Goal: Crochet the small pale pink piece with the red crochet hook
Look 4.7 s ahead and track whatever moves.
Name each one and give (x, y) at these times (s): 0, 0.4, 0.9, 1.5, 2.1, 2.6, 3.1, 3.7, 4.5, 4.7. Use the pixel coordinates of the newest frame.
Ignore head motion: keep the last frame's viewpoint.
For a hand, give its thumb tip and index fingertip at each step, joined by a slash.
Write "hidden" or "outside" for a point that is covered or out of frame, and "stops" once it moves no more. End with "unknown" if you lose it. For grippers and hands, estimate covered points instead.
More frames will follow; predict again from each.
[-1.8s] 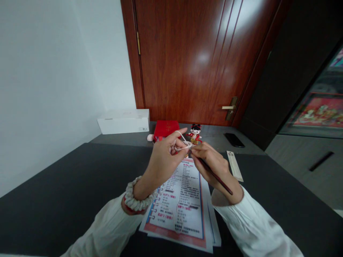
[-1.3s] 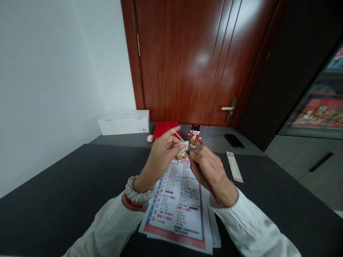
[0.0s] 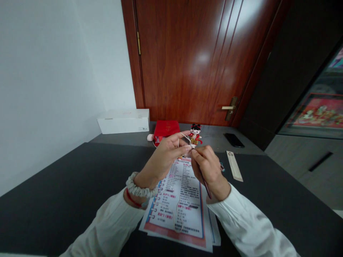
red crochet hook: (204, 178) (222, 158) (222, 161) (221, 159) (222, 160) (216, 168) (206, 179) (223, 156) (223, 161) (222, 160)
small pale pink crochet piece: (189, 148) (183, 155) (182, 164) (182, 168) (185, 157) (185, 147) (189, 149) (185, 154) (183, 155) (183, 161)
left hand: (193, 147)/(193, 132) (186, 153)/(189, 138) (185, 162)/(193, 150) (185, 165)/(194, 155) (189, 155)/(191, 143) (187, 146)/(189, 135) (193, 147)/(191, 134) (188, 153)/(191, 146) (186, 152)/(189, 138) (186, 159)/(193, 145)
right hand: (192, 158)/(187, 158) (204, 156)/(205, 157) (205, 162)/(206, 160) (208, 163)/(210, 163) (204, 157)/(206, 161) (195, 157)/(197, 161) (193, 159)/(187, 159) (204, 153)/(208, 157) (203, 159)/(204, 158) (205, 162)/(206, 160)

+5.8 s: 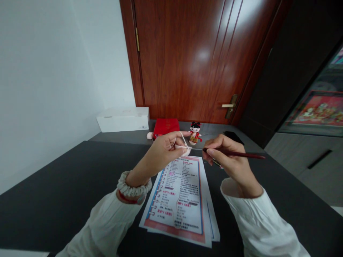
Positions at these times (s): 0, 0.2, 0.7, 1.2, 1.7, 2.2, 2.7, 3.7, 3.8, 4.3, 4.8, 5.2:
red crochet hook: (226, 153) (226, 154) (214, 169) (205, 174) (225, 155) (207, 171) (224, 154) (224, 156) (224, 157) (222, 151) (224, 154) (212, 165)
small pale pink crochet piece: (185, 151) (185, 150) (186, 141) (187, 140) (183, 146) (190, 139) (182, 150) (180, 159) (180, 160) (182, 156) (183, 147) (183, 138)
left hand: (190, 150)/(192, 136) (190, 148)/(191, 135) (190, 142)/(191, 129) (189, 137)/(187, 123) (186, 144)/(190, 132) (194, 137)/(190, 122) (185, 146)/(188, 131) (184, 158)/(194, 143) (183, 159)/(193, 145) (187, 156)/(192, 142) (187, 145)/(189, 131) (187, 138)/(187, 124)
right hand: (206, 151)/(209, 153) (205, 151)/(208, 154) (195, 153)/(195, 159) (191, 152)/(187, 153) (203, 149)/(206, 154) (193, 149)/(189, 151) (204, 153)/(205, 152) (205, 159)/(208, 157) (205, 160)/(209, 159) (206, 153)/(211, 156) (201, 149)/(203, 153) (193, 151)/(193, 154)

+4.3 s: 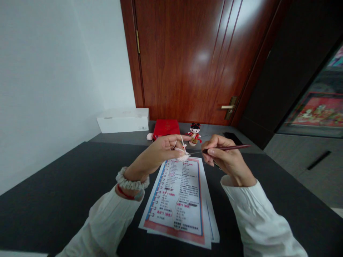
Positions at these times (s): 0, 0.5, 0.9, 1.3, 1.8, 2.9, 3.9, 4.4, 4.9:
red crochet hook: (221, 149) (223, 152) (212, 163) (208, 171) (216, 161) (220, 151) (221, 147) (222, 152) (210, 166)
small pale pink crochet piece: (183, 155) (184, 146) (184, 137) (189, 143) (183, 140) (184, 145) (183, 151) (184, 143) (188, 144)
left hand: (188, 155)/(193, 141) (187, 143)/(189, 131) (188, 137)/(187, 124) (192, 140)/(192, 129) (186, 138)/(186, 124) (187, 142)/(189, 128) (187, 149)/(191, 135) (187, 142)/(188, 128) (193, 141)/(192, 129)
right hand: (206, 151)/(210, 154) (201, 147)/(203, 151) (193, 149)/(193, 152) (192, 151)/(187, 154) (197, 151)/(196, 156) (200, 148)/(201, 148) (206, 148)/(209, 150) (201, 147)/(203, 150) (191, 151)/(188, 153)

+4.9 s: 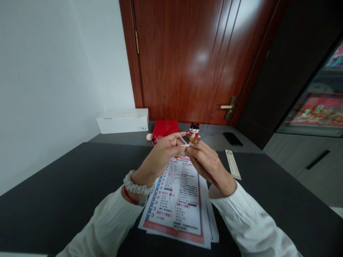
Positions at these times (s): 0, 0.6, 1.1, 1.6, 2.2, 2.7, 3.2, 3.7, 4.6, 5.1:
red crochet hook: (206, 171) (215, 160) (202, 174) (217, 157) (218, 160) (217, 155) (208, 166) (199, 175) (213, 152) (213, 161)
small pale pink crochet piece: (185, 149) (180, 146) (187, 145) (179, 153) (178, 165) (181, 152) (183, 144) (185, 146) (184, 151) (182, 150)
left hand: (189, 147)/(189, 135) (183, 145)/(184, 131) (189, 143)/(188, 129) (181, 150)/(185, 136) (179, 163)/(190, 153) (186, 150)/(187, 137) (187, 144)/(186, 131) (188, 144)/(187, 131) (189, 148)/(189, 132) (184, 147)/(186, 132)
right hand: (187, 156)/(185, 159) (195, 154)/(197, 157) (188, 154)/(184, 154) (199, 156)/(199, 155) (202, 163)/(204, 162) (199, 152)/(201, 154) (191, 153)/(191, 158) (188, 155)/(184, 156) (194, 148)/(197, 151) (196, 156)/(196, 156)

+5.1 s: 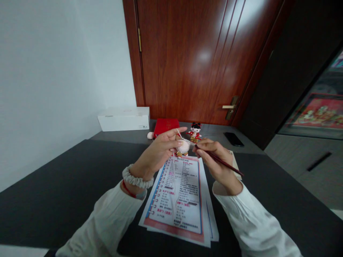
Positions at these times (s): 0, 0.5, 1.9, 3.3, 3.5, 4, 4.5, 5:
red crochet hook: (216, 158) (221, 157) (222, 155) (221, 155) (220, 148) (206, 170) (222, 157) (220, 154)
small pale pink crochet piece: (183, 147) (179, 156) (183, 148) (183, 146) (183, 149) (188, 145) (181, 154) (180, 160)
left hand: (186, 143)/(188, 129) (182, 153)/(190, 142) (187, 145)/(189, 133) (186, 144)/(190, 132) (187, 147)/(189, 133) (192, 141)/(191, 127) (183, 151)/(190, 138) (183, 158)/(192, 148)
right hand: (198, 153)/(198, 153) (203, 159)/(205, 157) (201, 149)/(204, 153) (201, 149)/(204, 154) (203, 145)/(207, 150) (191, 153)/(186, 153) (203, 157)/(204, 155) (207, 156)/(210, 158)

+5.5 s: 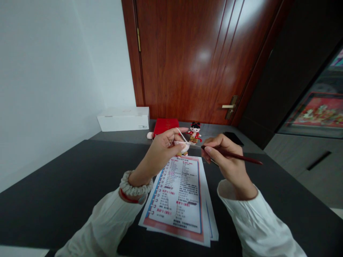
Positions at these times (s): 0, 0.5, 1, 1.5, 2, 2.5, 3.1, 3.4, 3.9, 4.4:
red crochet hook: (225, 153) (215, 159) (204, 173) (224, 148) (208, 170) (224, 157) (221, 152) (224, 151) (220, 156) (207, 170)
small pale pink crochet piece: (184, 148) (189, 139) (187, 140) (184, 147) (188, 145) (182, 153) (182, 159) (184, 149) (184, 142) (188, 143)
left hand: (189, 145)/(190, 131) (189, 140)/(193, 127) (190, 138)/(187, 124) (189, 145)/(191, 130) (191, 143)/(192, 130) (184, 151)/(191, 139) (186, 158)/(194, 146) (188, 146)/(190, 133) (188, 141)/(190, 128) (192, 141)/(192, 129)
right hand: (206, 149)/(208, 152) (193, 148)/(193, 150) (191, 151)/(186, 153) (205, 145)/(210, 150) (192, 155)/(188, 155) (205, 157)/(206, 155) (210, 153)/(212, 155) (207, 147)/(209, 151) (198, 147)/(199, 152) (192, 152)/(185, 152)

